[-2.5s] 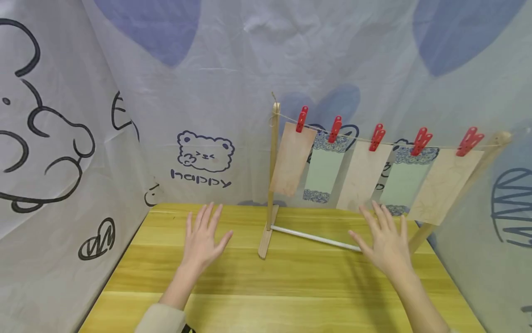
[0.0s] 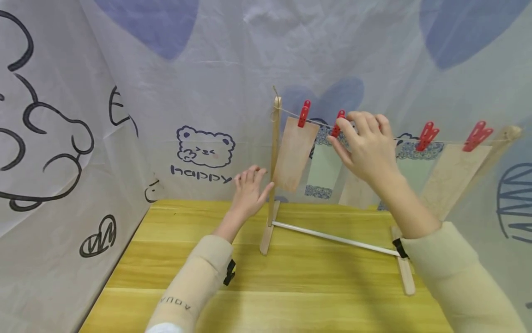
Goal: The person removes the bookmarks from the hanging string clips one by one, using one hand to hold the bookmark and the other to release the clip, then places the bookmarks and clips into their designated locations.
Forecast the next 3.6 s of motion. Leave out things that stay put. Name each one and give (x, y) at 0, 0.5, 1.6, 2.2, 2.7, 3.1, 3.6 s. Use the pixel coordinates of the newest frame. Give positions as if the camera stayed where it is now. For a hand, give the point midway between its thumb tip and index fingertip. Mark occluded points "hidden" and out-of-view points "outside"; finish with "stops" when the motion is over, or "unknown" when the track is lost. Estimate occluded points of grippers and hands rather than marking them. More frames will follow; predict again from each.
left hand: (268, 177) (272, 173) (276, 170) (277, 169) (276, 173) (273, 171) (272, 172)
right hand: (328, 132) (316, 121) (303, 111) stops

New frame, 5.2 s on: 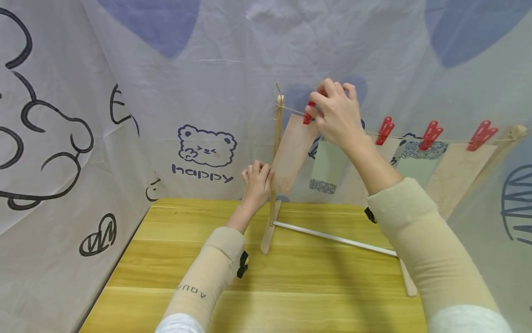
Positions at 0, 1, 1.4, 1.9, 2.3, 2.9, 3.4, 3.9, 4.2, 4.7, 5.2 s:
pale pink bookmark: hidden (290, 152) (289, 152) (288, 152) (284, 152) (272, 156) (261, 160) (254, 165) (249, 168) (244, 175) (235, 186)
red plastic clip: (309, 112) (311, 107) (311, 106) (315, 105) (320, 107) (321, 118) (319, 134) (317, 147) (316, 155) (315, 168) (315, 179)
right hand: (305, 109) (307, 104) (309, 104) (312, 101) (317, 104) (318, 115) (315, 134) (312, 147) (310, 155) (309, 167) (308, 179)

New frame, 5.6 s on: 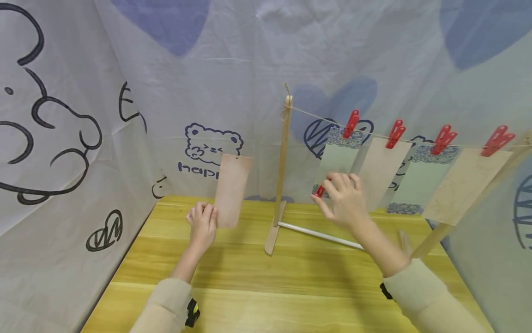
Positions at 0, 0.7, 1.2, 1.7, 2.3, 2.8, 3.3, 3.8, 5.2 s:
pale pink bookmark: (232, 191) (218, 203) (206, 212) (195, 222) (185, 232) (179, 239) (175, 245) (169, 252) (161, 267)
red plastic clip: (320, 191) (320, 207) (321, 218) (319, 228) (316, 241) (314, 250) (314, 258) (312, 265) (309, 269)
left hand: (218, 207) (206, 219) (195, 227) (184, 236) (173, 245) (168, 251) (163, 255) (156, 261) (147, 275)
right hand: (313, 190) (313, 205) (314, 216) (312, 225) (308, 235) (306, 241) (306, 250) (304, 254) (302, 260)

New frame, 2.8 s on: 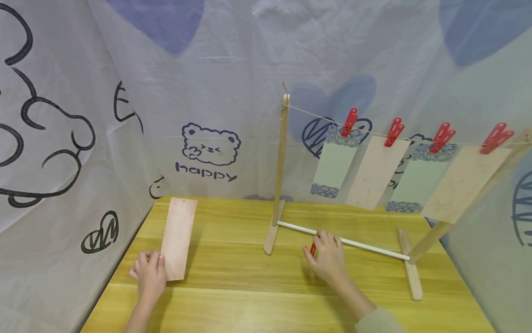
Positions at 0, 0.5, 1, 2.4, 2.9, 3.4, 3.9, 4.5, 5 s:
pale pink bookmark: (177, 240) (174, 245) (168, 252) (162, 267) (162, 270) stops
red plastic clip: (313, 249) (313, 257) (311, 263) (308, 267) (306, 269) hidden hidden hidden hidden
left hand: (167, 252) (161, 256) (155, 263) (146, 276) (145, 279) (145, 283) stops
right hand: (305, 240) (305, 249) (303, 253) (301, 259) stops

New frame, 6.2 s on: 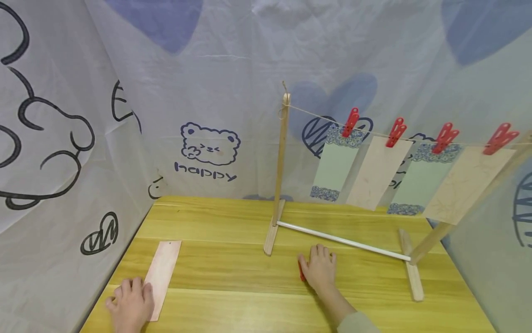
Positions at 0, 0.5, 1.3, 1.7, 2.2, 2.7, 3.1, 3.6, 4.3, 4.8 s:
left hand: (149, 276) (162, 262) (189, 242) (206, 234) (227, 225) (247, 213) (258, 207) (271, 199) (289, 190) (295, 181)
right hand: (302, 248) (305, 239) (319, 221) (328, 212) (339, 198) (349, 185) (352, 178) (354, 167) (356, 153) (358, 141)

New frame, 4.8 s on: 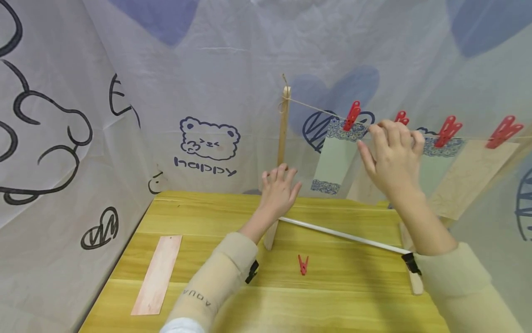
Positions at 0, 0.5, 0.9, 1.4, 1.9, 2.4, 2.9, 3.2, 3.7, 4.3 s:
left hand: (295, 176) (301, 170) (307, 170) (312, 170) stops
right hand: (359, 136) (361, 126) (358, 117) (353, 110) (350, 108) stops

